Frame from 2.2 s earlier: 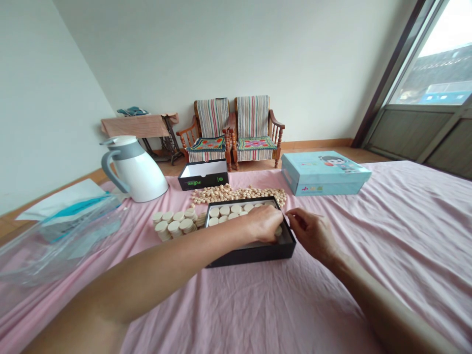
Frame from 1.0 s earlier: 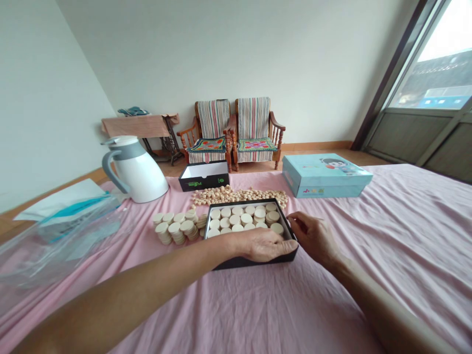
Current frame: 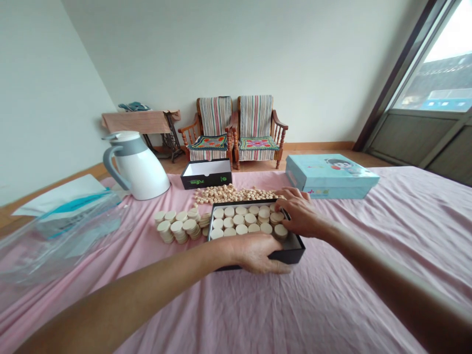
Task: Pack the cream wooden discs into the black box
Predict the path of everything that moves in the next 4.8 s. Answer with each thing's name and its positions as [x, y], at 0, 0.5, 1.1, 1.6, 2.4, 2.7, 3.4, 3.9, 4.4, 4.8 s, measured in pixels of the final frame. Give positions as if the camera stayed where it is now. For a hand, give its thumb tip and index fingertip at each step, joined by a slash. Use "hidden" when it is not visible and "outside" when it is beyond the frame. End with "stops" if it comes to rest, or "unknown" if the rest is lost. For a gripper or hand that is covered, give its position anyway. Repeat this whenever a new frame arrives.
single cream wooden disc: hidden hidden hidden hidden [266, 231] [263, 219] [262, 223] [262, 222] [260, 222] [256, 222]
left hand: [293, 274]/[281, 270] [289, 275]/[282, 263] [281, 270]/[280, 262] [278, 255]/[277, 251] [268, 235]/[272, 235] [263, 221]/[266, 221] [260, 224]/[264, 224] [261, 224]/[265, 224] [259, 224]/[262, 224] [257, 223]/[260, 223]
right hand: [288, 221]/[278, 213] [288, 221]/[274, 213] [287, 209]/[277, 210] [296, 219]/[287, 220] [301, 234]/[294, 241] [299, 239]/[300, 251] [297, 236]/[291, 248] [282, 233]/[277, 230] [276, 231]/[274, 226] [280, 215]/[279, 213]

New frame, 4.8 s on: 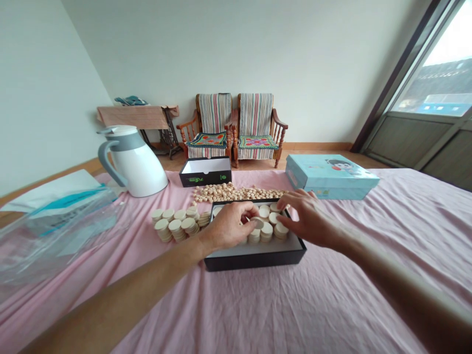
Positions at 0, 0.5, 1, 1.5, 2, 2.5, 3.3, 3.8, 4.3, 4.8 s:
single cream wooden disc: [257, 222] [256, 216] [248, 213] [239, 212] [229, 210] [228, 208] hidden hidden hidden hidden
left hand: [258, 223]/[261, 223] [257, 214]/[258, 211] [248, 213]/[248, 211] [239, 212]/[238, 209] [231, 208]/[231, 204] [229, 207]/[230, 200] [184, 216]/[186, 213] [165, 216]/[169, 213] [144, 222]/[151, 216] [148, 229]/[167, 213]
right hand: [281, 216]/[280, 213] [282, 217]/[275, 217] [282, 216]/[273, 220] [283, 220]/[274, 226] [275, 233]/[265, 225] [259, 218]/[250, 208] [226, 225]/[224, 220] [232, 209]/[228, 211] [290, 204]/[289, 201] [287, 206]/[287, 203]

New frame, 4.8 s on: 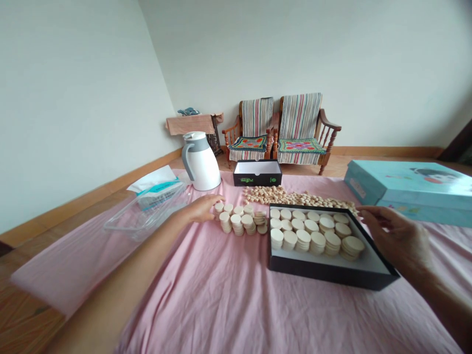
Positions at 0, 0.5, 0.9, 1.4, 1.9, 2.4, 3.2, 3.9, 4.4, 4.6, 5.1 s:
stack of cream wooden discs: [219, 208] [217, 213] [217, 213] [211, 205] [295, 235] [297, 241] [321, 246] [313, 244] [306, 242] [304, 241] [298, 248]
left hand: [214, 216]/[227, 204] [219, 219]/[221, 217] [217, 221]/[220, 217] [213, 212]/[214, 210] [291, 249]/[301, 240] [292, 253]/[298, 248] [314, 253]/[324, 252] [300, 246]/[299, 258] [301, 245]/[305, 259] [290, 220]/[312, 221] [272, 268]/[260, 236]
right hand: [361, 215]/[359, 213] [360, 217]/[358, 214] [361, 214]/[357, 213] [362, 212]/[355, 212] [365, 212]/[357, 210] [371, 209]/[361, 208] [383, 220]/[373, 217] [381, 225]/[371, 222] [375, 220]/[367, 214] [343, 230]/[333, 233] [315, 257]/[316, 273]

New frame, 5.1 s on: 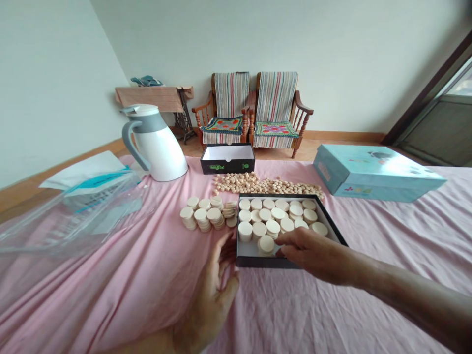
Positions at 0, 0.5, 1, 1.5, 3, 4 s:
stack of cream wooden discs: [266, 246] [256, 247] [246, 248] stops
stack of cream wooden discs: [216, 203] [216, 203] [216, 203] [216, 203] [216, 207] [286, 239]
left hand: [238, 270]/[227, 233] [237, 276]/[230, 237] [238, 278]/[234, 237] [235, 269]/[231, 237] [181, 219]/[176, 208] [188, 220]/[178, 206]
right hand: [283, 252]/[283, 268] [277, 254]/[269, 268] [270, 253]/[257, 262] [268, 243]/[260, 251] [224, 214]/[218, 209] [300, 250]/[282, 241]

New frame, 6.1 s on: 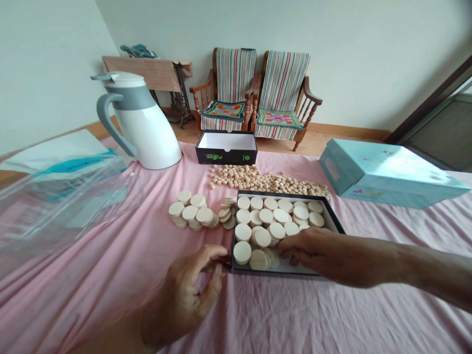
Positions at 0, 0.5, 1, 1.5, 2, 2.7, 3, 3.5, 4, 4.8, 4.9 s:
left hand: [217, 271]/[227, 256] [218, 273]/[227, 260] [218, 270]/[227, 260] [218, 273]/[229, 258] [248, 291]/[255, 254] [238, 278]/[246, 250] [242, 281]/[250, 252] [238, 281]/[248, 255] [237, 285]/[246, 255] [235, 280]/[243, 256] [233, 278]/[234, 249]

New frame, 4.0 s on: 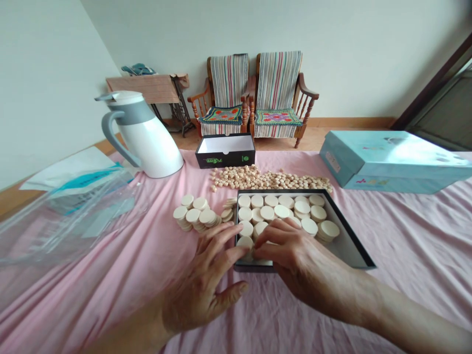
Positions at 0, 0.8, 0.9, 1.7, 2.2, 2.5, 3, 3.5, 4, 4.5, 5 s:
stack of cream wooden discs: [261, 256] [269, 249] [269, 249] [263, 253] [264, 253] [264, 252] [263, 248] [260, 247] [262, 246] [261, 249] [264, 251]
left hand: [241, 281]/[248, 251] [240, 276]/[245, 252] [236, 275]/[235, 246] [244, 272]/[230, 273] [245, 271]/[227, 277] [245, 271]/[228, 276] [245, 271]/[228, 278] [245, 271]/[230, 277] [245, 271]/[230, 276] [246, 275]/[229, 277] [203, 242]/[207, 236]
right hand: [274, 258]/[260, 272] [295, 245]/[294, 257] [292, 253]/[295, 266] [258, 263]/[283, 279] [287, 290]/[284, 276] [283, 278]/[279, 281] [277, 277]/[267, 272] [263, 289]/[254, 290] [259, 296]/[241, 283] [273, 286]/[257, 274] [280, 320]/[288, 343]

